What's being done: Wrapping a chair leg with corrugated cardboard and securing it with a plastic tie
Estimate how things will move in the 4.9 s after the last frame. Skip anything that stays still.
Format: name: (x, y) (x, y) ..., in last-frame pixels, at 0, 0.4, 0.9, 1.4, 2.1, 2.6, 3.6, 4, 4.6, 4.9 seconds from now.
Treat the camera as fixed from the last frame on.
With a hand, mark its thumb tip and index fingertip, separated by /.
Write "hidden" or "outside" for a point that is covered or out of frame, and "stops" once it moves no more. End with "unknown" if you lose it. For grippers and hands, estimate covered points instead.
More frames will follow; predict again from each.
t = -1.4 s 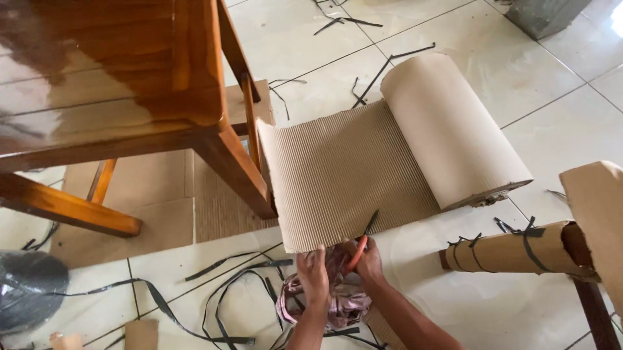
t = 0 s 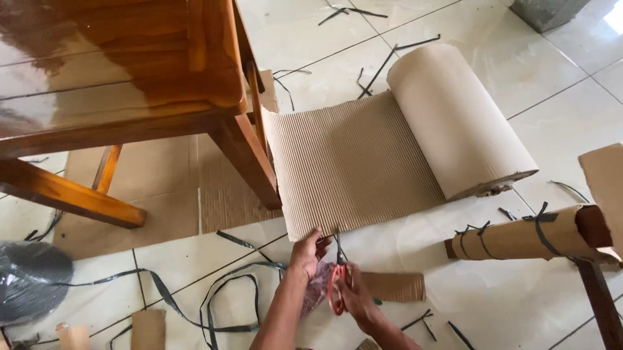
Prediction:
red-handled scissors: (340, 272) (344, 324) (364, 274) (370, 271) (366, 260) (369, 258) (363, 258) (362, 261) (361, 258) (356, 259)
crumpled pink cloth: (316, 290) (314, 332) (305, 322) stops
small narrow cardboard scrap: (391, 287) (384, 304) (366, 311) stops
left hand: (318, 231)/(321, 229) (319, 233)/(322, 234) (332, 233)/(335, 231) (339, 233)/(343, 232) (341, 234)/(344, 234) (343, 234)/(346, 233) (340, 235)/(342, 234) (339, 239)/(343, 239) (338, 240)/(340, 237) (332, 238)/(337, 237)
right hand: (337, 277)/(337, 266) (345, 335)/(344, 321) (361, 274)/(352, 271) (367, 271)/(358, 266) (361, 262)/(353, 259) (364, 258)/(355, 260) (356, 258)/(355, 270) (358, 260)/(353, 269) (357, 258)/(352, 260) (359, 275)/(360, 266)

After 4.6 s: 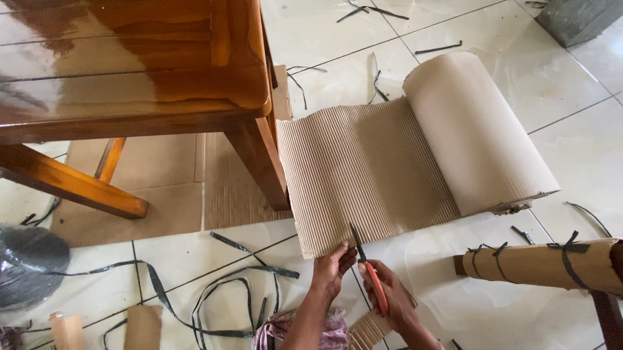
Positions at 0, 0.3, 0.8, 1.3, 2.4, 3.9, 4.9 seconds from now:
red-handled scissors: (368, 268) (362, 268) (371, 267) (368, 262) (367, 259) (378, 263) (360, 237)
right hand: (365, 268)/(358, 268) (365, 285)/(366, 274) (378, 279)/(371, 272) (376, 269)/(372, 270) (371, 267)/(369, 266) (384, 265)/(380, 271) (366, 240)/(357, 231)

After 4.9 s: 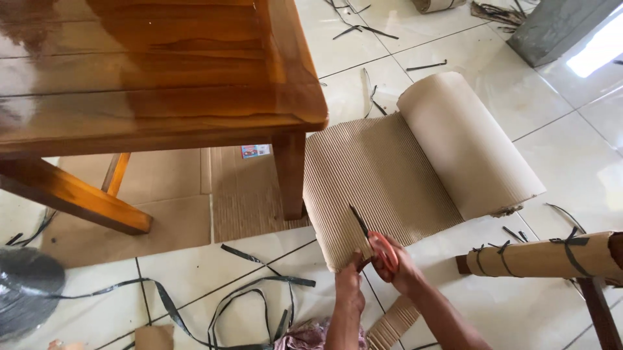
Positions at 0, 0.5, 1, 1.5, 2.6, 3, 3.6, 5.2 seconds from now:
red-handled scissors: (373, 240) (366, 236) (372, 236) (378, 232) (367, 215) (362, 210) (363, 202) (356, 179)
roll of corrugated cardboard: (451, 155) (430, 151) (451, 162) (462, 158) stops
left hand: (360, 253)/(360, 252) (355, 252)/(363, 246) (360, 259)/(365, 251) (366, 263)/(368, 258) (366, 267)/(365, 260) (369, 269)/(363, 262) (372, 272)/(363, 261) (376, 274)/(373, 269)
right hand: (380, 242)/(369, 234) (373, 236)/(366, 238) (383, 252)/(366, 241) (385, 235)/(373, 235) (367, 219)/(362, 223) (363, 214)/(360, 217) (362, 207)/(362, 210) (359, 182)/(355, 187)

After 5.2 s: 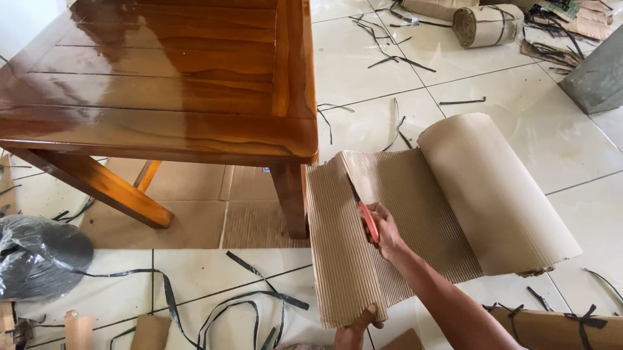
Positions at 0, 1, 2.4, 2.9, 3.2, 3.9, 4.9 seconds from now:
red-handled scissors: (362, 207) (360, 185) (393, 231) (393, 228) (402, 247) stops
wide cut strip of corrugated cardboard: hidden hidden (358, 252) (361, 244) (367, 217) (300, 200) (296, 193)
right hand: (367, 209)/(364, 213) (361, 186)/(361, 188) (393, 242)/(402, 232) (374, 248)/(372, 232) (377, 240)/(365, 226) (336, 204)/(329, 177) (302, 217)/(304, 187)

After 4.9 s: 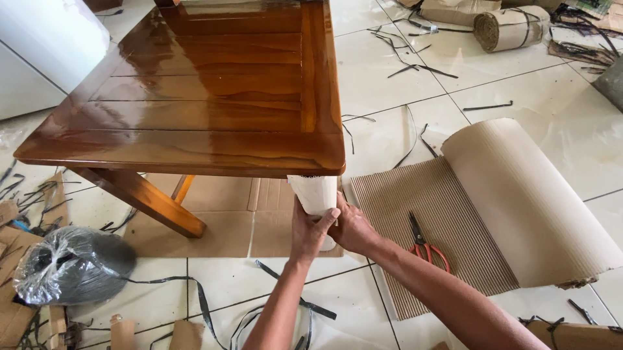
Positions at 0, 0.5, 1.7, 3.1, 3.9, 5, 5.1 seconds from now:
red-handled scissors: (423, 245) (423, 245) (423, 245) (423, 245) (423, 245) (446, 218) (443, 218)
wide cut strip of corrugated cardboard: (317, 201) (320, 202) (321, 199) (405, 309) (402, 234) (387, 222) (383, 221)
left hand: (347, 210)/(317, 185) (333, 206)/(320, 188) (311, 196)/(310, 185) (363, 278)/(342, 255) (388, 261)/(382, 254) (370, 246)/(367, 243) (365, 244)/(360, 240)
right hand: (324, 225)/(325, 196) (321, 227)/(324, 206) (329, 227)/(332, 200) (409, 294)/(409, 293) (410, 226)/(418, 221) (412, 247)/(427, 244) (415, 251)/(426, 248)

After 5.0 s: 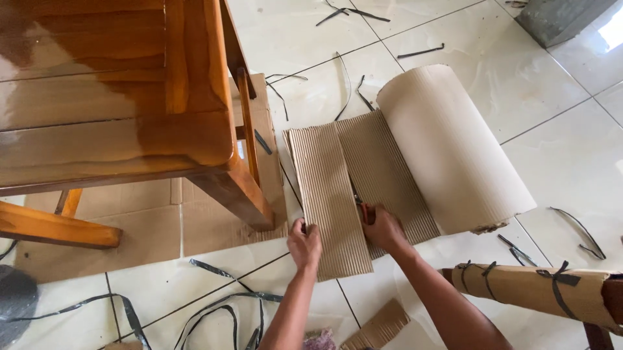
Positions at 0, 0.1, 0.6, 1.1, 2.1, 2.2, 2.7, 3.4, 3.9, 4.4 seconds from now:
red-handled scissors: (363, 208) (360, 206) (391, 252) (382, 261) (386, 298) (386, 297) (380, 296) (379, 302) (373, 289) (375, 296)
roll of corrugated cardboard: (439, 157) (439, 157) (439, 157) (439, 157) (439, 157) (439, 157) (439, 157) (439, 157) (439, 157) (427, 161)
wide cut strip of corrugated cardboard: (329, 200) (325, 199) (317, 195) (318, 192) (315, 189) (315, 188) (313, 193) (296, 246) (329, 337) (331, 344)
left hand: (313, 228)/(310, 224) (307, 226)/(304, 222) (302, 222)/(302, 218) (304, 218)/(296, 213) (303, 218)/(294, 210) (303, 218)/(295, 210) (298, 223)/(291, 215) (274, 277)/(270, 255) (296, 290)/(303, 295) (351, 257)/(355, 261)
right hand: (357, 222)/(372, 217) (359, 225)/(371, 221) (388, 262)/(380, 260) (378, 272)/(374, 271) (384, 298)/(379, 316) (382, 297)/(379, 317) (379, 295)/(371, 308) (379, 305)/(371, 313) (385, 311)/(382, 299) (377, 305)/(372, 303)

